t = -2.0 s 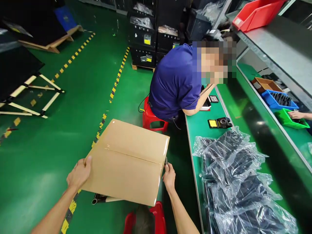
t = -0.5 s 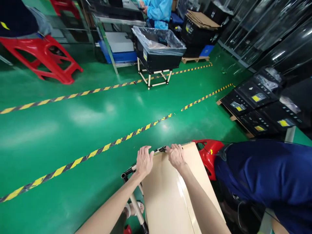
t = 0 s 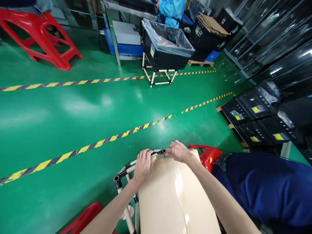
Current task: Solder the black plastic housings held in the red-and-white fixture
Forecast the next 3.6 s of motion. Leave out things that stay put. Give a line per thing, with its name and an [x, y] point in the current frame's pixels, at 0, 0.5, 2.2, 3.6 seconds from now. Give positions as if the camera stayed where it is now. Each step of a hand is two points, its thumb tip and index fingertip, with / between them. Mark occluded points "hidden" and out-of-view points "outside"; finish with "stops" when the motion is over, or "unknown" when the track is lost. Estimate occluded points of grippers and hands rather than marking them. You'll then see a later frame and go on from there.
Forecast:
brown cardboard box: [175, 197] [176, 195] [176, 211] [178, 220]
small dark cutter blade: [166, 154] [194, 151] outside [201, 230]
left hand: [154, 157]/[153, 153] [157, 160]/[156, 155] [183, 210]/[184, 207] outside
right hand: [167, 156]/[169, 152] [194, 155]/[196, 153] outside [184, 215]/[188, 202]

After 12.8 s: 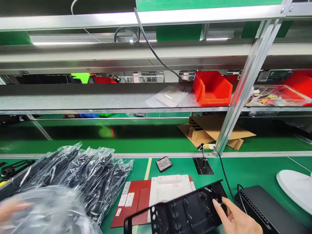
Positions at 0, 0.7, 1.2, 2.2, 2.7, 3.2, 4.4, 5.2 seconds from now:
black plastic housing: [178, 213] [164, 205] [156, 200] [152, 199] stops
yellow-handled soldering iron: [207, 146] [207, 146] [207, 146] [207, 146] [207, 146] [207, 146] [218, 160] [204, 185]

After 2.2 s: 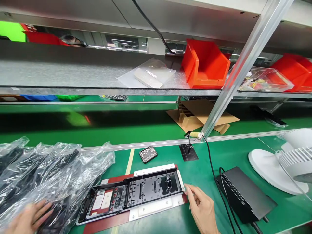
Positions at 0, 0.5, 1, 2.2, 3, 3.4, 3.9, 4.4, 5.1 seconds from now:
yellow-handled soldering iron: [195, 135] [195, 135] [195, 135] [208, 151] [191, 180] [182, 183] [171, 182] [169, 181] [165, 179]
right hand: [188, 190]/[184, 187] [192, 197]/[188, 192] unknown

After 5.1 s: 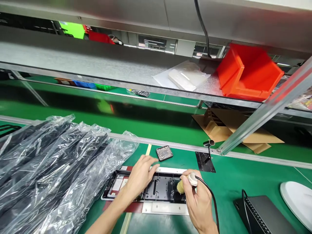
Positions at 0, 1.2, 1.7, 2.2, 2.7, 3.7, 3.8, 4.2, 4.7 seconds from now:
left hand: [157, 165]/[159, 162] [166, 169]/[168, 171] [173, 179]/[176, 183] [167, 181]/[176, 182] [163, 160]/[166, 159] [169, 153]/[166, 151] [169, 153]/[167, 151] [160, 154]/[160, 156] [156, 191]/[159, 195]
right hand: [184, 179]/[183, 181] [189, 182]/[185, 184] stops

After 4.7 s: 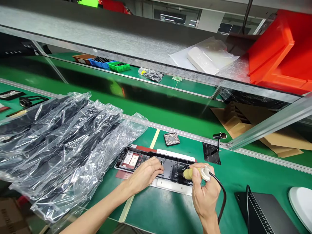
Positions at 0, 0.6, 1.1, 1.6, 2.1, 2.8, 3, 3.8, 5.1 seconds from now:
left hand: [162, 170]/[164, 173] [159, 173]/[165, 174] [163, 149]/[165, 150] [172, 140]/[170, 138] [174, 138]/[172, 137] [164, 158]/[164, 163] [164, 159]/[163, 163] [162, 161]/[167, 160] [144, 145]/[148, 140]

